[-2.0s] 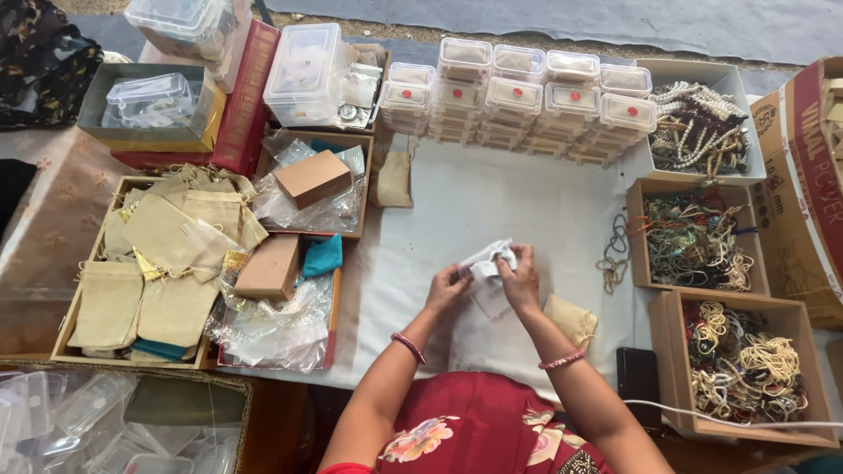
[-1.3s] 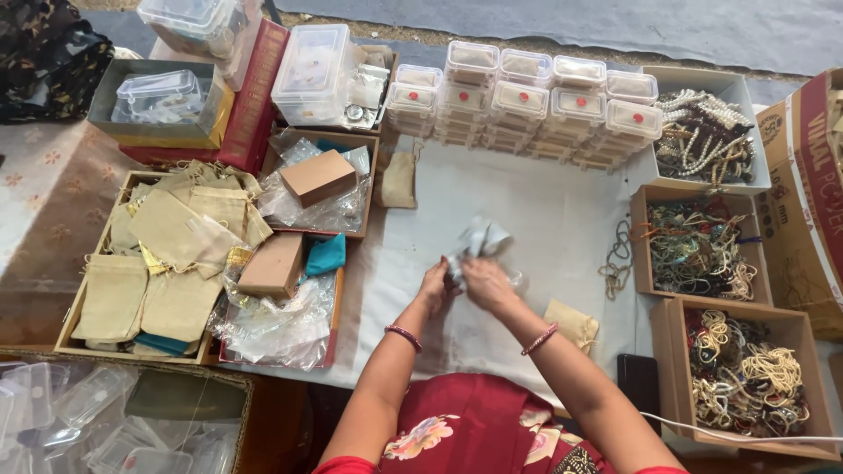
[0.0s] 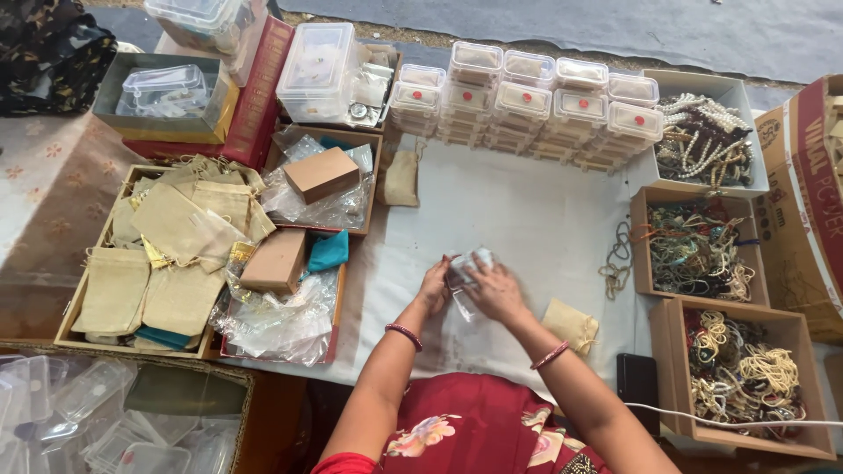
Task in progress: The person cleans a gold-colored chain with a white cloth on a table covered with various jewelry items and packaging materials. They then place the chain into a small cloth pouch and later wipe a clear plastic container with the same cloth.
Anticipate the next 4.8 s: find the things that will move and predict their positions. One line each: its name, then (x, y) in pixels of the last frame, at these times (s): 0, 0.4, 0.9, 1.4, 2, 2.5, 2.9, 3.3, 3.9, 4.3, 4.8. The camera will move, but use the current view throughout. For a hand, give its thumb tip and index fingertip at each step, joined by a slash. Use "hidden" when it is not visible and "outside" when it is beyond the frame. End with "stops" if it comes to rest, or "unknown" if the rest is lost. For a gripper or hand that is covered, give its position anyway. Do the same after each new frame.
white cloth: (474, 263) (460, 263) (454, 268) (459, 262) (468, 299) (486, 282) (472, 278) (485, 273) (468, 284) (479, 274) (472, 286)
clear plastic container with red sticker: (464, 287) (471, 268) (475, 271) (476, 268) (470, 270) (479, 251) (475, 257) stops
left hand: (446, 256)/(460, 255) (443, 253)/(456, 254) (441, 256)/(455, 251) (439, 253)/(457, 252) (436, 255)/(451, 248) (454, 242)/(470, 239) (459, 256)/(472, 255) (463, 261)/(476, 258) (460, 259)/(474, 259) (459, 259)/(470, 255) (466, 262)/(473, 258)
right hand: (463, 285)/(460, 263) (450, 291)/(448, 272) (456, 289)/(455, 278) (456, 287)/(448, 266) (466, 327)/(465, 303) (481, 307)/(489, 274) (477, 298)/(480, 278) (474, 295)/(484, 290) (479, 307)/(467, 293) (485, 290)/(479, 281) (479, 286)/(482, 290)

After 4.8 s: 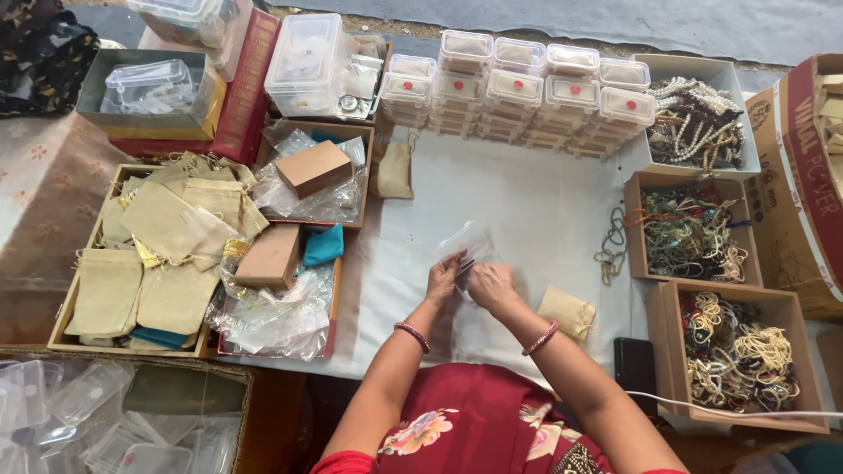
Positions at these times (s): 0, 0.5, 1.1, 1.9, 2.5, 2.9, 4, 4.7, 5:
white cloth: (466, 279) (481, 272) (468, 279) (474, 240) (463, 255) (470, 246) (509, 256) (517, 220) (466, 251)
clear plastic container with red sticker: (468, 253) (466, 258) (469, 254) (469, 276) (462, 277) (461, 275) (485, 277) (486, 250) (466, 271)
left hand: (459, 256)/(467, 251) (456, 254)/(466, 255) (461, 257)/(468, 254) (463, 270)/(468, 247) (432, 244)/(463, 249) (434, 249)/(460, 248) (477, 264)/(455, 232) (472, 249)/(475, 244) (436, 245)/(457, 253)
right hand: (474, 279)/(477, 283) (483, 278)/(482, 271) (469, 285)/(474, 284) (487, 261)/(475, 242) (471, 273)/(461, 256) (480, 261)/(467, 241) (519, 263)/(506, 252) (519, 243)/(522, 221) (482, 275)/(466, 256)

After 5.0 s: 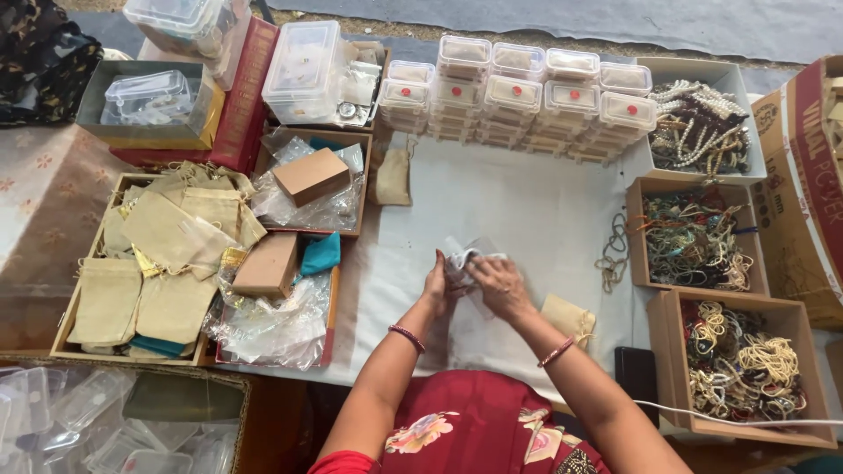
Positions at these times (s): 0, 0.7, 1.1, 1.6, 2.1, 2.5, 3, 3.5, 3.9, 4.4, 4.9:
white cloth: (468, 258) (490, 244) (481, 246) (497, 248) (497, 282) (483, 291) (480, 289) (487, 287) (492, 284) (512, 289) (475, 261)
right hand: (484, 281)/(468, 262) (491, 262)/(487, 259) (487, 263)/(480, 253) (504, 275)/(493, 255) (507, 298)/(494, 291) (492, 311)/(480, 306) (491, 310)/(479, 304) (486, 311)/(474, 301) (488, 321)/(477, 317) (522, 299)/(519, 303) (471, 285)/(457, 274)

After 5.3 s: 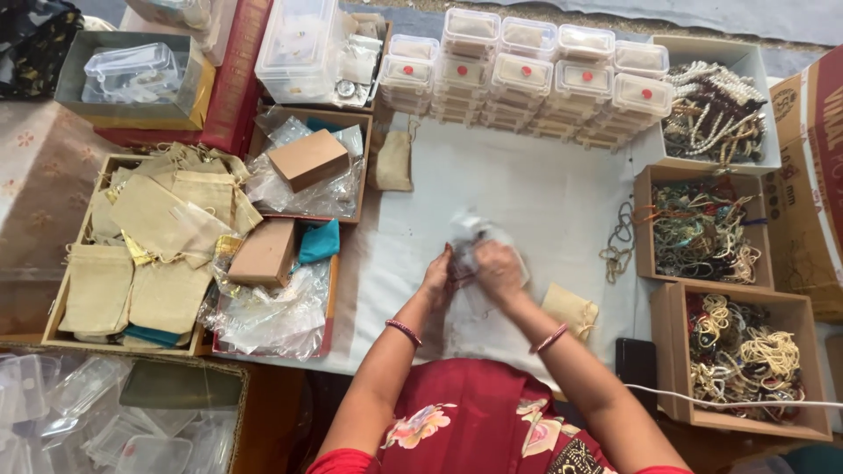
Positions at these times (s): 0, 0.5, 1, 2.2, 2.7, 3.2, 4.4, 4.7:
white cloth: (479, 240) (484, 249) (486, 255) (496, 235) (496, 235) (494, 235) (487, 245) (466, 258)
clear plastic container with red sticker: (469, 274) (484, 278) (476, 263) (475, 269) (475, 269) (473, 268) (466, 262) (475, 255)
right hand: (483, 257)/(481, 251) (511, 257)/(500, 249) (471, 274)/(463, 252) (485, 253)/(487, 231) (483, 252)/(487, 233) (481, 251)/(484, 233) (477, 258)/(478, 231) (479, 279)/(464, 269)

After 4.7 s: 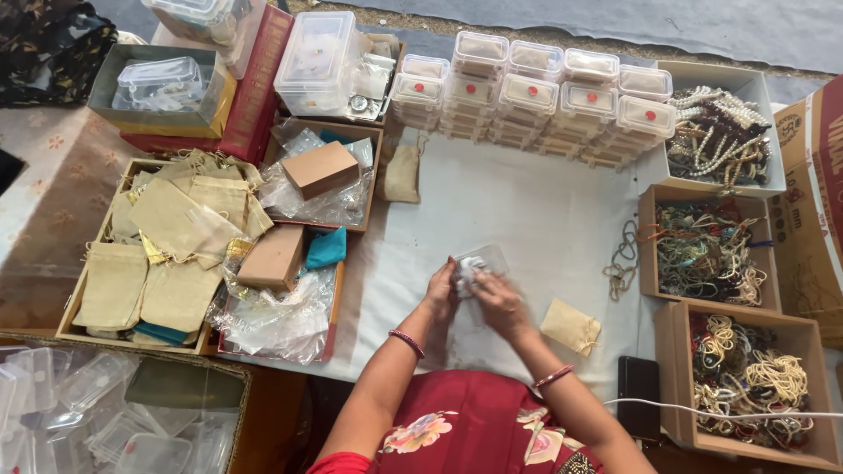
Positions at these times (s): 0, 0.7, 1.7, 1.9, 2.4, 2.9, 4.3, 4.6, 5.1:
white cloth: (470, 271) (485, 264) (490, 257) (498, 263) (494, 267) (496, 252) (478, 254) stops
clear plastic container with red sticker: (479, 269) (476, 281) (482, 283) (480, 282) (483, 286) (480, 280) (467, 271) stops
left hand: (450, 259)/(463, 261) (460, 259)/(468, 262) (484, 285)/(474, 270) (484, 285)/(477, 273) (483, 281)/(473, 268) (468, 264)/(468, 256) (444, 245)/(464, 248) (440, 242)/(465, 251) (435, 244)/(460, 250)
right hand: (483, 293)/(468, 282) (492, 285)/(483, 278) (493, 271)/(487, 254) (492, 285)/(488, 263) (489, 302)/(481, 288) (491, 286)/(484, 260) (475, 271)/(470, 252) (464, 276)/(462, 263) (457, 280)/(452, 263)

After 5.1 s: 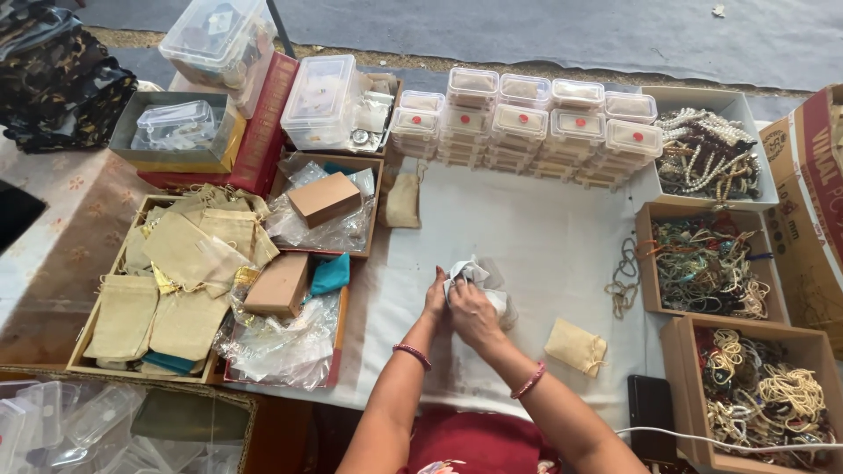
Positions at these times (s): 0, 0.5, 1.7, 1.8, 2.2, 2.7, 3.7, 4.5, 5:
white cloth: (477, 276) (469, 273) (479, 269) (478, 275) (480, 276) (477, 281) (526, 276) (505, 302) (522, 308)
clear plastic container with red sticker: (468, 292) (464, 288) (465, 289) (468, 289) (468, 292) (471, 296) (491, 294) (493, 283) (486, 283)
left hand: (436, 266)/(461, 271) (435, 264)/(461, 266) (435, 271)/(448, 282) (437, 265)/(468, 270) (437, 266)/(468, 270) (451, 269)/(464, 274) (469, 274)/(470, 275) (485, 325)/(478, 286) (490, 323)/(476, 286)
right hand: (459, 300)/(453, 283) (462, 293)/(457, 276) (472, 284)/(469, 270) (466, 295)/(462, 278) (469, 298)/(468, 284) (472, 301)/(463, 285) (530, 284)/(532, 270) (489, 312)/(484, 302) (498, 295)/(497, 297)

